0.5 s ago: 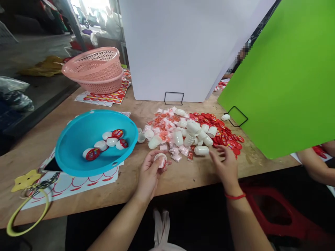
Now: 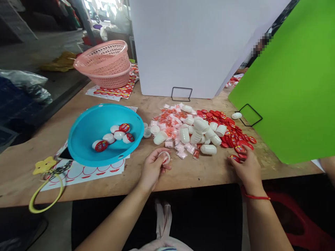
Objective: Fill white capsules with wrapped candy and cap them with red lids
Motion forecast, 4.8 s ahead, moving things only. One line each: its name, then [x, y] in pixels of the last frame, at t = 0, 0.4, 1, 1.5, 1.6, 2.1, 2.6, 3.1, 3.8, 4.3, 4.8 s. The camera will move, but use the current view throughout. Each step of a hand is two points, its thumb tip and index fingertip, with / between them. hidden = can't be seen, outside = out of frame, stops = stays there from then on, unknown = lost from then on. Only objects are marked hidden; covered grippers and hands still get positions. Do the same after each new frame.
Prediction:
white capsule cup: [164, 158] [171, 164] [174, 166] [174, 169] [175, 169] [175, 162] [174, 161] [169, 166] [166, 154] [138, 154] [92, 130]
red lid: [236, 159] [172, 171] [174, 164] [172, 164] [171, 164] [173, 157] [169, 155] [162, 160] [147, 157] [124, 147] hidden
left hand: [168, 152]/[168, 151] [173, 155]/[173, 156] [169, 164]/[174, 153] [169, 167]/[171, 154] [168, 166]/[170, 154] [167, 161]/[168, 153] [167, 163]/[164, 155] [160, 163]/[158, 159] [151, 164]/[152, 150] [127, 154]/[130, 147] [111, 130]/[104, 122]
right hand: [228, 155]/[239, 144] [174, 177]/[168, 175] [175, 169]/[173, 158] [175, 172]/[170, 160] [172, 178]/[169, 161] [172, 168]/[170, 154] [165, 170]/[168, 155] [161, 174]/[161, 159] [159, 155]/[150, 152] [128, 157]/[129, 141] [206, 136]/[206, 125]

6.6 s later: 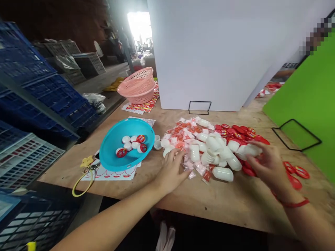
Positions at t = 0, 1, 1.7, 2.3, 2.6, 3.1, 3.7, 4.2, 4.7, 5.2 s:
white capsule cup: hidden [154, 179] [159, 176] [158, 172] [156, 169] [152, 174] [155, 177] [153, 179] [182, 177] [176, 181]
wrapped pink candy: hidden hidden hidden [176, 164] [177, 167] [154, 169] [154, 176] [154, 177] [182, 177] [176, 181]
left hand: [189, 170]/[188, 154] [152, 188]/[160, 177] [167, 180]/[167, 168] [165, 176]/[161, 167] [162, 172]/[160, 163] [147, 167]/[158, 168] [147, 164]/[161, 178] [149, 163]/[164, 174] [163, 171]/[159, 162] [158, 178]/[158, 162]

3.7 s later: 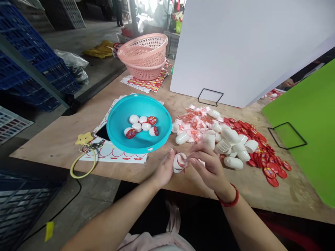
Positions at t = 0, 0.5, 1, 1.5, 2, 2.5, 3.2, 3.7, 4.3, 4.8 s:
white capsule cup: [180, 162] [180, 164] [206, 163] [195, 167] [192, 172] [195, 177] [194, 174] stops
wrapped pink candy: [181, 161] [181, 162] [206, 163] [196, 167] hidden hidden [195, 175] stops
left hand: [172, 148]/[183, 163] [175, 147]/[186, 159] [181, 156]/[176, 146] [174, 162]/[176, 147] [185, 181]/[195, 173] [195, 180]/[202, 176] [194, 177]/[198, 175] stops
right hand: [191, 159]/[187, 159] [179, 169]/[176, 153] [202, 166]/[200, 155] [193, 172]/[192, 155] [189, 181]/[189, 157] [252, 161]/[251, 156] [240, 163]/[240, 137] [248, 133]/[246, 127] [241, 131]/[238, 128] [241, 139]/[234, 130]

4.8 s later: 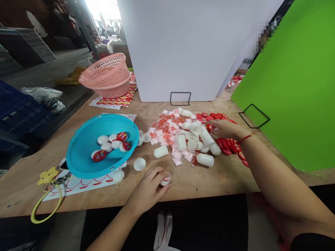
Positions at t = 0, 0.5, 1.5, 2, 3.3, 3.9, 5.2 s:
white capsule cup: [165, 179] [163, 180] [95, 206] [80, 224] [138, 178] [144, 165] [148, 167]
wrapped pink candy: [166, 179] [164, 180] hidden hidden [138, 178] [144, 165] [147, 169]
left hand: [167, 183]/[170, 178] [166, 184]/[168, 179] [99, 210]/[97, 203] [77, 229]/[83, 218] [142, 182]/[139, 181] [148, 169]/[148, 166] [148, 171]/[152, 167]
right hand: [211, 131]/[204, 124] [215, 131]/[214, 127] unknown

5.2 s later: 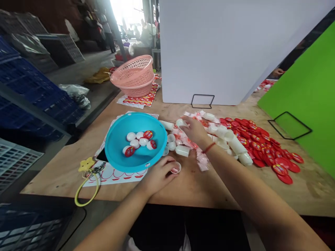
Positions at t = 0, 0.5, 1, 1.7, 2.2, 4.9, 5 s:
white oblong capsule: [181, 123] [169, 120] stops
white oblong capsule: hidden hidden [219, 126] [169, 113] stops
white oblong capsule: [209, 117] [209, 117] [209, 117] [209, 117] [199, 106] [173, 109] [173, 109]
right hand: [182, 126]/[183, 119] [169, 116]/[171, 112] [217, 128]/[216, 126] [175, 109]/[177, 107] [194, 105]/[195, 103] [207, 126]/[206, 121] unknown

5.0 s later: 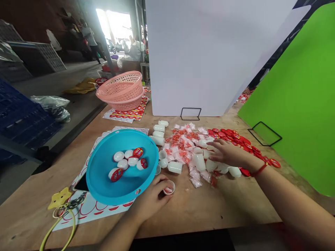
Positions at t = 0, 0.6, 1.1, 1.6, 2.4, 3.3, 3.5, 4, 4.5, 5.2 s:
white oblong capsule: hidden [205, 128] [162, 116] stops
white oblong capsule: hidden hidden hidden hidden [205, 143] [169, 131] [169, 131] [169, 131] hidden hidden
white oblong capsule: [199, 162] [199, 162] [199, 162] [199, 162] [199, 162] [199, 162] [199, 162] [200, 160] [169, 128] [166, 133]

